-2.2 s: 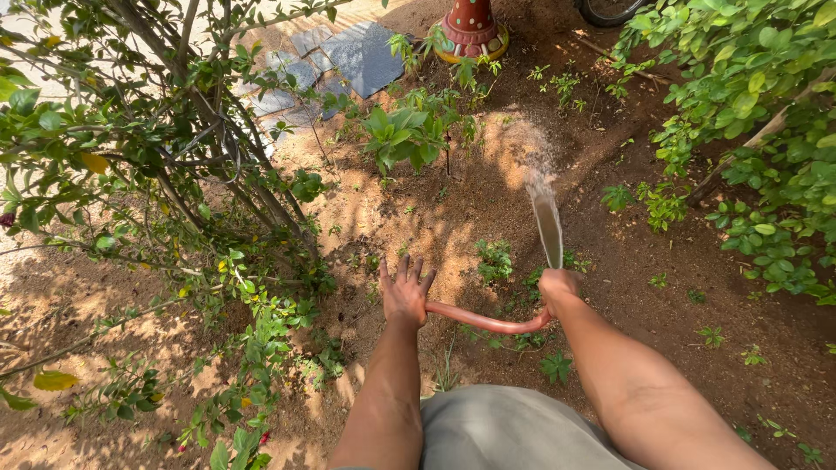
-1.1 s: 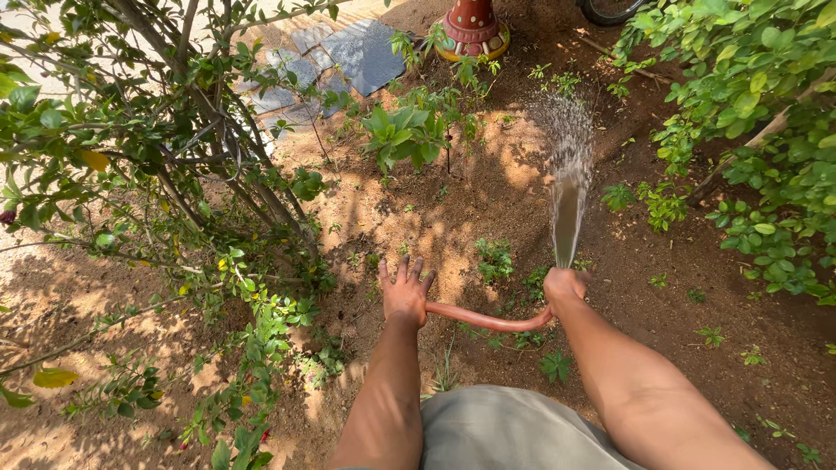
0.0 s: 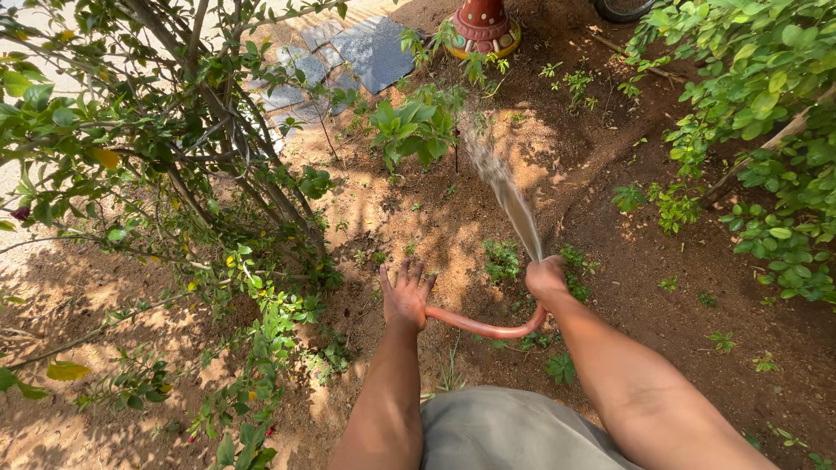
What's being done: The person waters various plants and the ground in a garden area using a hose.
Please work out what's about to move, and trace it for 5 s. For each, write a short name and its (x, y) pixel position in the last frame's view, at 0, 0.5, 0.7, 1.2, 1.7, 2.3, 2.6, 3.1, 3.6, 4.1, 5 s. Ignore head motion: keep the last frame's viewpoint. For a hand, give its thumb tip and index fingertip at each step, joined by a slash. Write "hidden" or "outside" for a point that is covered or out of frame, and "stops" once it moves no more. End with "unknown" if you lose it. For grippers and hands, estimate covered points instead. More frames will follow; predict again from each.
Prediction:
orange-pink garden hose: (489, 330) (490, 333) (491, 335) (500, 338) (508, 342) (504, 344) (514, 343) (558, 356) (573, 357) (543, 338) (521, 294)
left hand: (424, 317)/(434, 274) (426, 317)/(435, 276) (427, 316)/(436, 276) (438, 315)/(448, 276) (444, 317)/(457, 279) (442, 322)/(453, 283) (452, 320)/(464, 280) (494, 306)/(517, 284) (513, 313)/(535, 284) (487, 297)/(507, 269) (465, 250)/(486, 219)
right hand: (537, 267)/(557, 265) (544, 270)/(559, 270) (543, 271)/(557, 270) (561, 280)/(576, 283) (567, 282)/(585, 284) (560, 282)/(577, 282) (579, 288)/(595, 291) (630, 311)/(639, 314) (641, 304)/(646, 305) (617, 294)/(623, 300) (586, 251)/(612, 255)

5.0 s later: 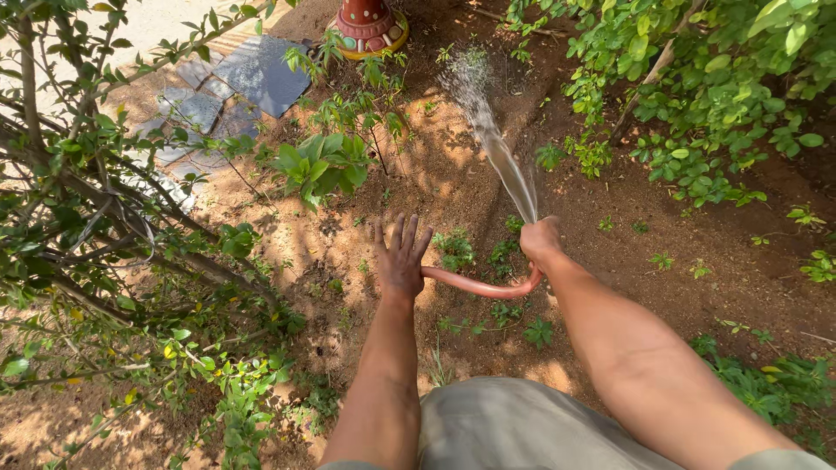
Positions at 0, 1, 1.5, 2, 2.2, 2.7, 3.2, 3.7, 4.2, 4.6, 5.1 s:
orange-pink garden hose: (486, 290) (493, 303) (493, 301) (496, 284) (493, 269) (533, 199) (563, 247) (566, 274) (550, 309) (540, 314) (564, 326)
left hand: (419, 264)/(431, 227) (420, 275)/(437, 243) (419, 275)/(434, 240) (426, 260)/(429, 223) (424, 248)/(422, 210) (457, 162)/(462, 118) (503, 208)/(518, 169) (497, 235)/(509, 199) (489, 283)/(493, 235) (468, 281)/(479, 245) (506, 274)/(525, 243)
right hand: (532, 229)/(556, 225) (546, 243)/(561, 242) (547, 240)/(560, 240) (550, 229)/(561, 230) (552, 217)/(562, 218) (591, 179)/(582, 183) (617, 219)/(612, 226) (620, 226)/(634, 225) (594, 253)/(604, 249) (594, 258)/(605, 256) (619, 278)/(619, 286)

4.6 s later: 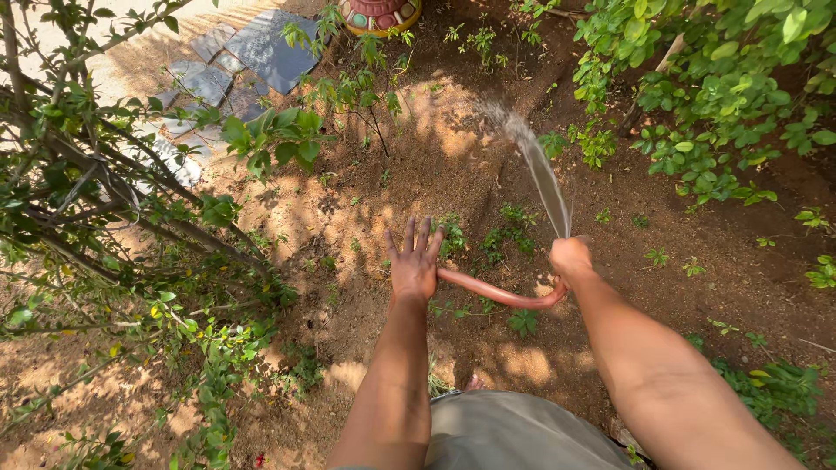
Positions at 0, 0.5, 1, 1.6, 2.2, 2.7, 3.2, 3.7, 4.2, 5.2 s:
orange-pink garden hose: (500, 296) (523, 310) (602, 348) (701, 383) (728, 456) (769, 381) outside outside outside outside
left hand: (429, 259)/(442, 225) (467, 255)/(488, 225) (573, 283)/(607, 254) (703, 302)/(763, 297) (777, 384)/outside outside outside outside outside outside
right hand: (561, 245)/(574, 244) (586, 266)/(586, 275) (685, 354)/(686, 367) (777, 448)/(762, 455) outside (777, 463)/(758, 462) outside outside/(822, 442) outside outside

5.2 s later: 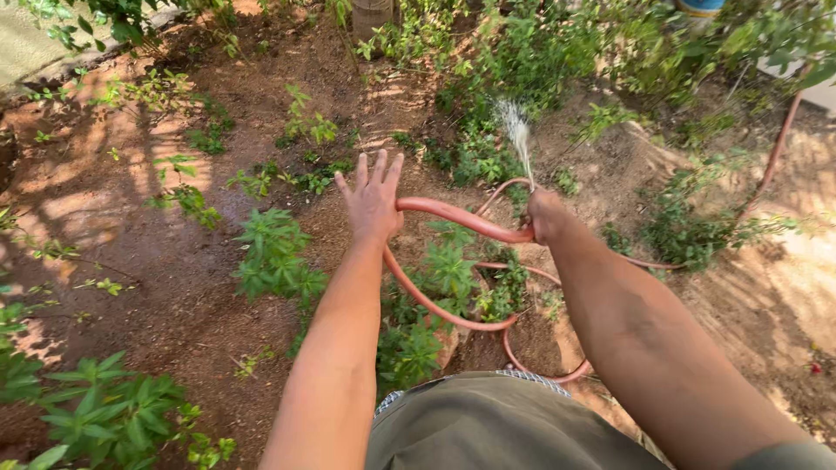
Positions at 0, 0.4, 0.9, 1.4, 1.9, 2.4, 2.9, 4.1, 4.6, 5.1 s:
orange-pink garden hose: (468, 219) (449, 191) (381, 192) (379, 170) (385, 116) (342, 106) (327, 114) (354, 113) (361, 116) (364, 121)
left hand: (398, 213)/(401, 153) (367, 193)/(377, 133) (312, 185)/(317, 132) (340, 140)/(345, 98) (348, 73)/(358, 35) (317, 72)/(327, 35) (302, 79)/(319, 38) (315, 77)/(336, 41) (326, 80)/(346, 43) (329, 85)/(351, 48)
right hand: (539, 195)/(524, 204) (530, 172)/(517, 180) (455, 175)/(448, 185) (434, 166)/(425, 173) (440, 120)/(431, 125) (402, 101)/(399, 113) (387, 107)/(392, 122) (416, 100)/(435, 119) (425, 104)/(448, 122) (427, 108)/(450, 125)

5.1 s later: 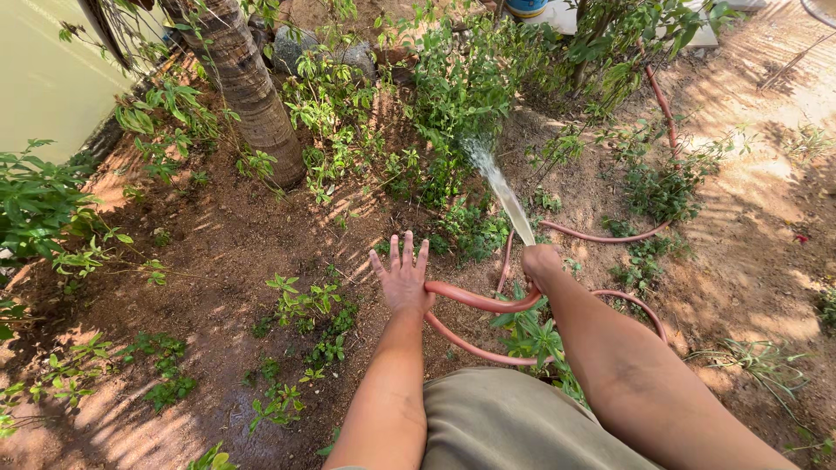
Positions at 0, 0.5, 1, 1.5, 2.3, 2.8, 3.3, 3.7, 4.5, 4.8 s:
left hand: (421, 289)/(426, 238) (425, 295)/(423, 242) (421, 297)/(420, 242) (417, 296)/(419, 245) (417, 301)/(417, 247) (414, 302)/(416, 251) stops
right hand: (534, 250)/(561, 252) (534, 249)/(559, 250) (527, 246)/(551, 247) (525, 248)/(548, 248) (524, 250)/(546, 249) (520, 250)/(540, 249) (516, 249)/(534, 249) (516, 249)/(533, 250) (519, 249)/(538, 250) (520, 249)/(540, 249)

